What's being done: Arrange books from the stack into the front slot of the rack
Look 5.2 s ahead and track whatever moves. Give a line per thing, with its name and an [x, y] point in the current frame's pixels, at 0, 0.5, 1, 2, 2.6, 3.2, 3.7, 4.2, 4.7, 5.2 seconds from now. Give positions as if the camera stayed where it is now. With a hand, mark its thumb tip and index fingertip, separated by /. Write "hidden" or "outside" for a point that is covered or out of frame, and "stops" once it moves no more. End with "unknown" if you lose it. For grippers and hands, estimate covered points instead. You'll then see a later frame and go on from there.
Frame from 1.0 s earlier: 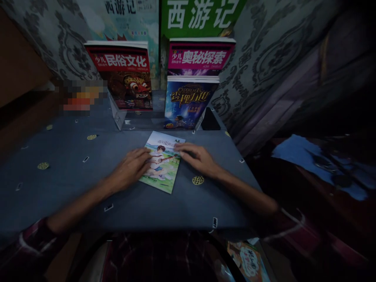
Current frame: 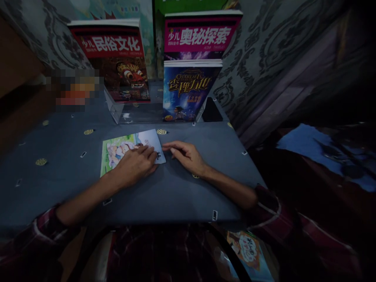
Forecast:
paperback with a boy playing guitar on the cover: [133, 152] [132, 152] [132, 153] [126, 151] [124, 152] [123, 153] [126, 152] [129, 153] [147, 157] [149, 158]
left hand: [156, 163]/[154, 157] [156, 159]/[153, 159] [154, 163]/[153, 159] [134, 168]/[140, 155] [123, 181]/[131, 174] [120, 182]/[129, 176] [118, 151]/[120, 142] [120, 140]/[122, 134] [136, 143]/[136, 138] [135, 139]/[136, 135]
right hand: [170, 149]/[161, 146] [170, 150]/[160, 147] [162, 165]/[155, 162] [156, 137]/[151, 139] [140, 169]/[129, 169] [132, 186]/[124, 184] [138, 170]/[134, 162] [149, 145]/[152, 132] [157, 143]/[160, 130] [158, 143]/[159, 130]

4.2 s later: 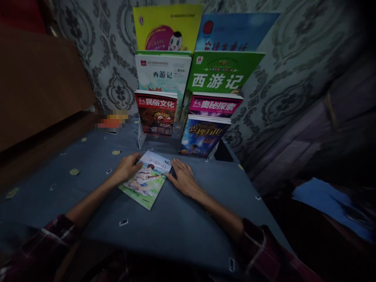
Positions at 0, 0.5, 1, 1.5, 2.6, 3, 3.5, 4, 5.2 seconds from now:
paperback with a boy playing guitar on the cover: [147, 177] [163, 184] stops
left hand: [142, 163]/[144, 158] [156, 169]/[155, 164] [154, 165]/[155, 162] [157, 166]/[159, 160] [153, 162]/[157, 159] stops
right hand: [165, 173]/[169, 161] [173, 172]/[176, 161] [174, 172]/[175, 160] [169, 179]/[170, 163] [168, 178]/[169, 163] [169, 178]/[171, 163] [169, 178]/[172, 164] [169, 177]/[171, 164] [168, 181]/[171, 167]

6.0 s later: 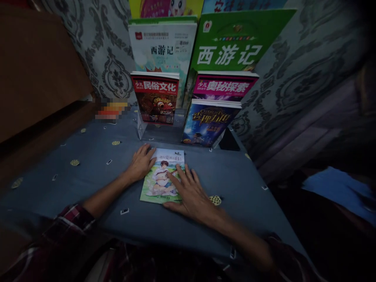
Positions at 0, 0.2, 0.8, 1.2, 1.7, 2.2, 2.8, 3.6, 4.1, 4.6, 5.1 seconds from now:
paperback with a boy playing guitar on the cover: [165, 174] [165, 174] [165, 171] [164, 171] [162, 166] [156, 152] [151, 126] [149, 135] [133, 138] [135, 132] [150, 98]
left hand: [154, 158]/[156, 150] [158, 167]/[158, 156] [154, 159]/[152, 147] [155, 160]/[154, 156] [150, 152]/[151, 148] [144, 140]/[143, 137] [139, 114]/[139, 111] [136, 127]/[138, 123] [126, 141]/[129, 137] [132, 130]/[131, 129] [138, 94]/[135, 94]
right hand: [164, 205]/[166, 172] [163, 204]/[166, 172] [164, 203]/[166, 172] [164, 203]/[166, 172] [178, 169]/[178, 155] [168, 151]/[168, 146] [166, 125]/[166, 121] [162, 135]/[162, 132] [154, 152]/[148, 150] [160, 141]/[151, 137] [177, 104]/[169, 93]

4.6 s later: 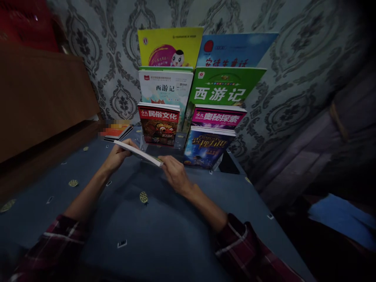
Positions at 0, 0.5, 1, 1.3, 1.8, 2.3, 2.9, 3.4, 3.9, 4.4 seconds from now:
paperback with a boy playing guitar on the cover: [139, 154] [155, 127] [160, 119] [162, 119] [165, 119] [165, 119] [163, 119] [164, 121] [162, 125] [162, 125]
left hand: [135, 153]/[134, 151] [145, 123]/[141, 122] [145, 121]/[146, 111] [147, 120]/[146, 111] [147, 126]/[150, 119] [151, 123]/[148, 116] [148, 122]/[145, 113] [149, 122]/[146, 117] [146, 126]/[145, 123] [144, 127]/[145, 125]
right hand: [162, 164]/[154, 160] [178, 132]/[171, 123] [176, 126]/[173, 122] [176, 126]/[172, 122] [178, 126]/[176, 121] [180, 126]/[177, 123] [172, 129]/[175, 115] [173, 133]/[174, 122] unknown

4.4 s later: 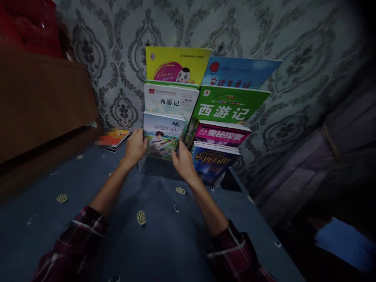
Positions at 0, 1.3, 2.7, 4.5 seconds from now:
left hand: [145, 139]/[146, 136] [146, 140]/[149, 129] [145, 119]/[145, 112] [144, 120]/[150, 110]
right hand: [172, 150]/[175, 135] [173, 148]/[177, 133] [173, 133]/[182, 114] [173, 147]/[178, 129]

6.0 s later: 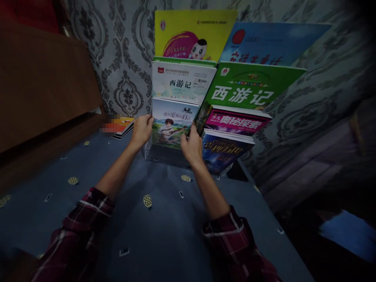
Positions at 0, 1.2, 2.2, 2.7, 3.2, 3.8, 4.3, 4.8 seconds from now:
left hand: [152, 118]/[155, 124] [148, 119]/[150, 123] [149, 122]/[153, 119] [149, 123]/[152, 116] [144, 127]/[146, 116] [120, 146]/[123, 145] [121, 136]/[119, 134] [121, 134]/[122, 135]
right hand: [183, 135]/[188, 120] [179, 137]/[186, 120] [177, 138]/[184, 126] [178, 137]/[184, 126] [176, 140]/[186, 125] [159, 189]/[153, 179] stops

